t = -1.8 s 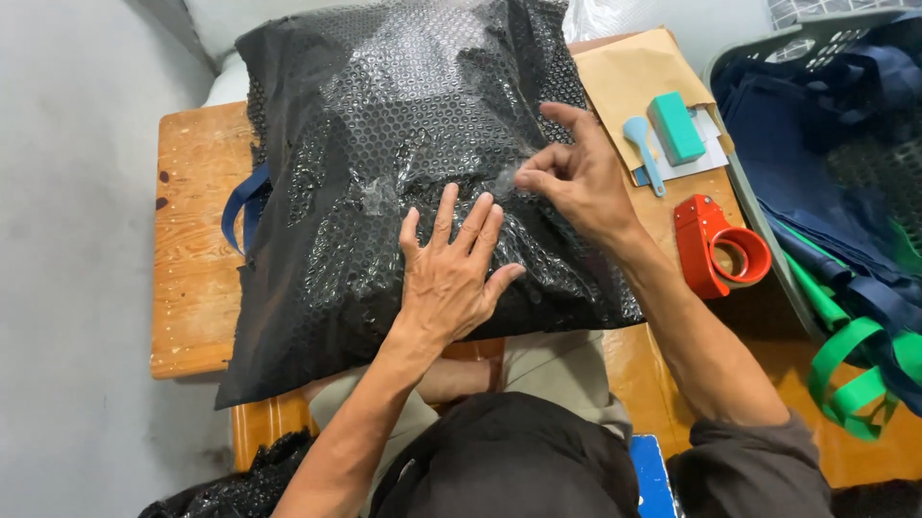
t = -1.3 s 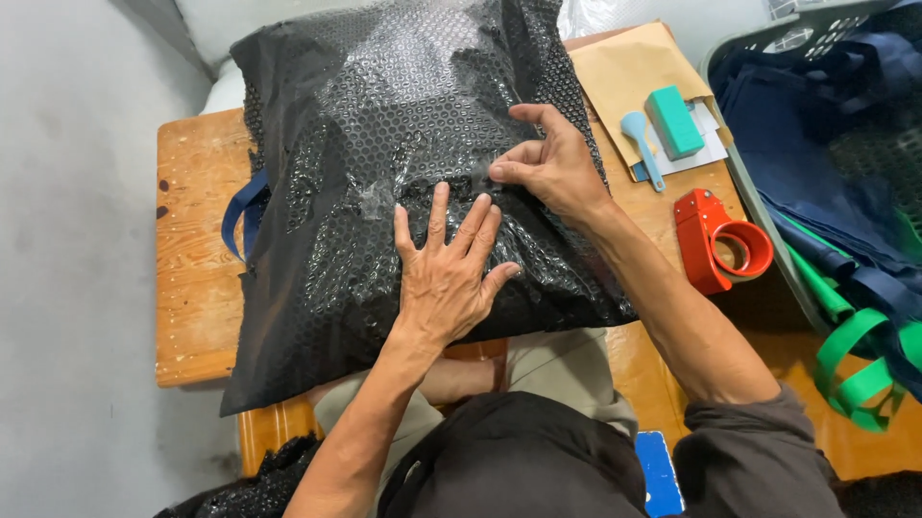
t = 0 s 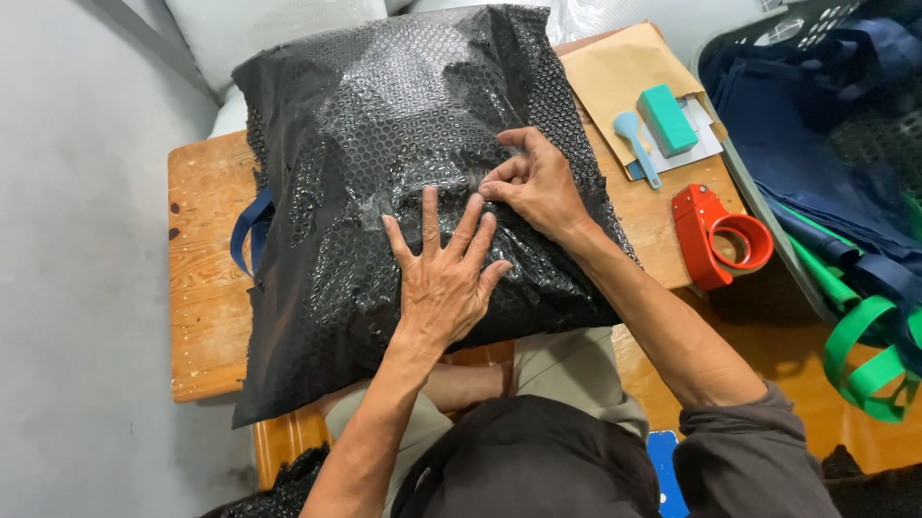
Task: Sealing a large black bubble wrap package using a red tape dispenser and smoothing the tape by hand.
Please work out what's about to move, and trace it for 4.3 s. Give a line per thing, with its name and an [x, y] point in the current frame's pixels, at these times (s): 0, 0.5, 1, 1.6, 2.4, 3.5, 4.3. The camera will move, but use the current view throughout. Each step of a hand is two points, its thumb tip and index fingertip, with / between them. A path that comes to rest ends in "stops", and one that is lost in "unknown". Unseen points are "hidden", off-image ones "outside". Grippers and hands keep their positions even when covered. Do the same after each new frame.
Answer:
right hand: [481, 192]/[498, 134] [475, 191]/[510, 112] [450, 167]/[510, 85] [471, 190]/[506, 78] [478, 168]/[518, 94] [478, 205]/[512, 122] [479, 175]/[514, 109]

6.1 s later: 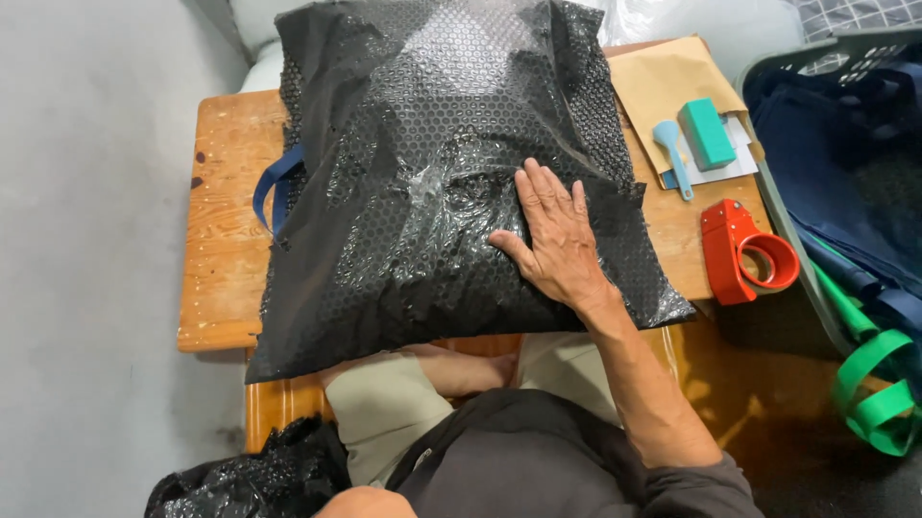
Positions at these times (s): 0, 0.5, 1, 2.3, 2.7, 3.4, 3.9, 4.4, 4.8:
large black bubble wrap package: [449, 176] [455, 173] [455, 173] [420, 182] [425, 171] [425, 176] [428, 177] [428, 169] [423, 168]
light blue plastic scoop: [674, 155] [674, 155] [674, 155] [674, 155] [629, 151] hidden hidden [677, 143] [693, 172]
right hand: [490, 242]/[518, 175] [500, 245]/[531, 176] [500, 319]/[470, 288] [583, 138]/[617, 122] [645, 180]/[644, 165] [637, 189]/[632, 190] [641, 203]/[637, 202] [685, 163]/[693, 154] [599, 163]/[602, 149]

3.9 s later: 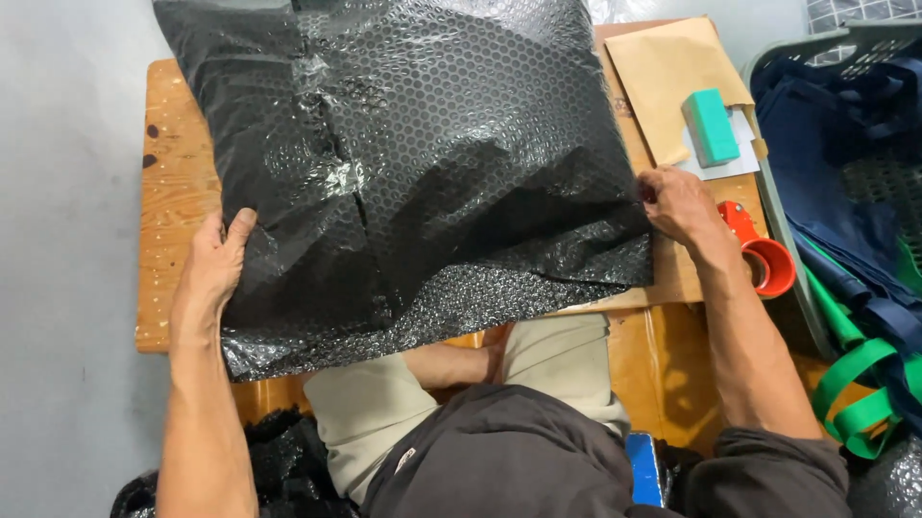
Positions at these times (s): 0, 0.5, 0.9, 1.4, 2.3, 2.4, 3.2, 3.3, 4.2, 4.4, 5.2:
large black bubble wrap package: [418, 165] [420, 164] [414, 162] [411, 192] stops
red tape dispenser: [761, 255] [761, 255] [761, 255] [761, 255] [748, 261] [747, 258] [598, 390] [572, 402] [509, 405] stops
light blue plastic scoop: hidden [683, 133] [695, 166] stops
left hand: [252, 205]/[246, 211] [327, 268]/[224, 198] [315, 247]/[207, 177] [354, 281]/[299, 267] [420, 281]/[388, 256] [433, 287]/[409, 265] [496, 339]/[554, 344] [487, 336]/[535, 341] [478, 341]/[449, 312] [476, 343]/[450, 318] [465, 340]/[445, 314]
right hand: [642, 197]/[637, 195] [690, 154]/[697, 145] [607, 160]/[609, 142] [499, 242]/[508, 216] [706, 266]/[737, 267] [703, 275]/[754, 269] [609, 425]/[601, 404] [580, 433]/[571, 410] [503, 453]/[524, 434] [502, 452]/[522, 426] [502, 450]/[510, 421]

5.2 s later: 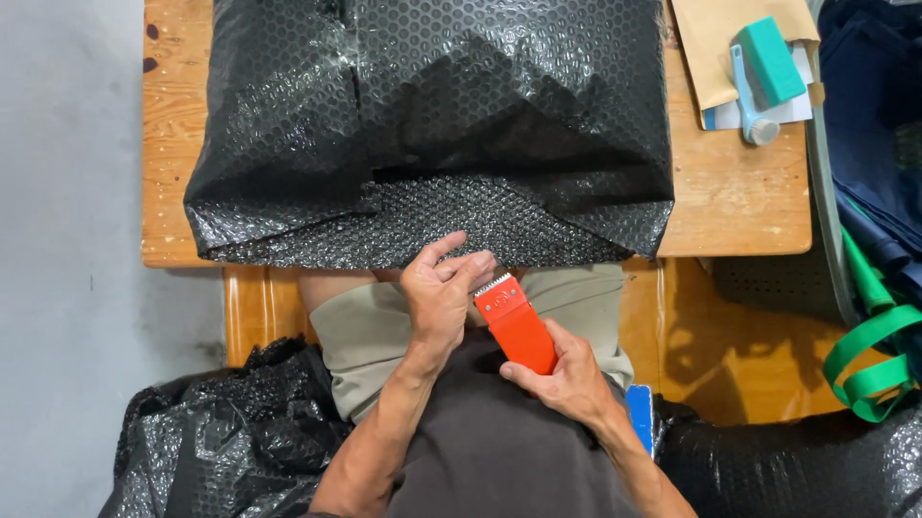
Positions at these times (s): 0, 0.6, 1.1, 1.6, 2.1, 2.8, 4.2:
red tape dispenser: [516, 327] [513, 332] [513, 334] [515, 328] [514, 326] [525, 325] [759, 201]
piece of clear tape: hidden hidden hidden [489, 274] [493, 268] [518, 290] [565, 268]
left hand: [480, 262]/[462, 236] [479, 264]/[461, 240] [477, 263]/[460, 240] [475, 263]/[455, 238] [489, 265]/[464, 236] [508, 290]/[509, 277] [463, 254]/[529, 231]
right hand: [509, 373]/[520, 347] [511, 377]/[521, 321] [512, 379]/[518, 323] [510, 372]/[518, 346] [499, 367]/[525, 352] [506, 357]/[520, 344] [571, 269]/[566, 257]

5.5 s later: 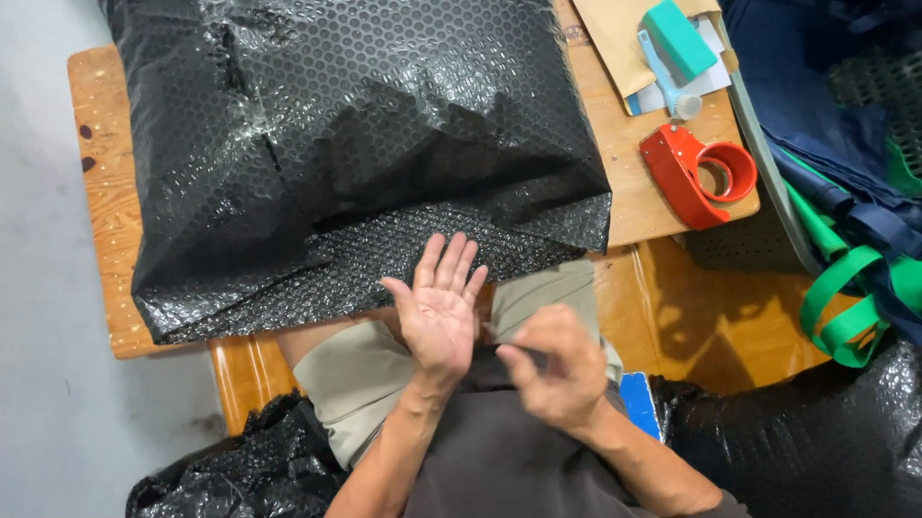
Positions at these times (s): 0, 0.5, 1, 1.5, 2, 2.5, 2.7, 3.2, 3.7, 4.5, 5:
large black bubble wrap package: [357, 144] [357, 144] [357, 144] [357, 144] [353, 126] [359, 128] stops
piece of clear tape: [490, 337] [646, 259] [640, 246] hidden hidden hidden hidden hidden hidden hidden hidden
left hand: [383, 284]/[441, 234] [466, 277]/[453, 246] [457, 270]/[460, 253] [348, 267]/[334, 254] [209, 289]/[197, 321] [230, 308]/[182, 325] [230, 313]/[171, 320] [209, 272]/[172, 273] [317, 239]/[296, 234] [422, 214]/[411, 186] [423, 220]/[408, 189]
right hand: [504, 346]/[518, 339] [664, 246]/[668, 262] [647, 234]/[653, 248] [667, 249]/[689, 255] [353, 293]/[343, 264] [273, 266]/[261, 240] [293, 229]/[298, 230] [321, 280]/[322, 261] [417, 234]/[417, 193] [454, 205]/[486, 169] [477, 196]/[509, 176]

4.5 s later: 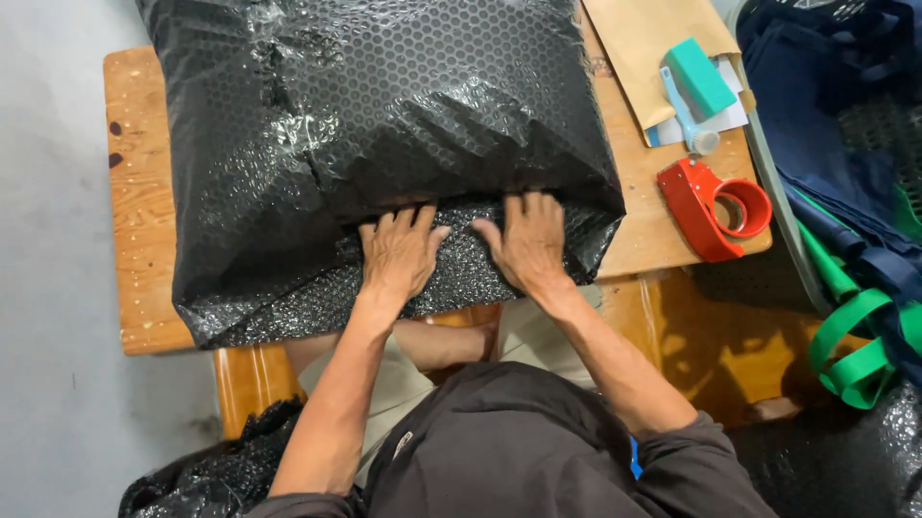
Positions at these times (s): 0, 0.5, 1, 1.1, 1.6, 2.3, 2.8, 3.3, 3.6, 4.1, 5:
left hand: [441, 233]/[432, 204] [441, 238]/[428, 207] [443, 236]/[428, 207] [445, 233]/[429, 204] [346, 242]/[332, 230] [353, 248]/[327, 217] [359, 258]/[333, 241] [253, 281]/[196, 297] [238, 278]/[205, 275] [219, 256]/[191, 244] [225, 262]/[191, 253]
right hand: [473, 225]/[506, 192] [496, 218]/[529, 199] [491, 217]/[529, 199] [489, 220]/[526, 194] [495, 217]/[527, 191] [505, 231]/[540, 197] [342, 280]/[327, 253] [309, 260]/[295, 237] [313, 271]/[304, 234] [325, 270]/[321, 234] [574, 206]/[637, 182]

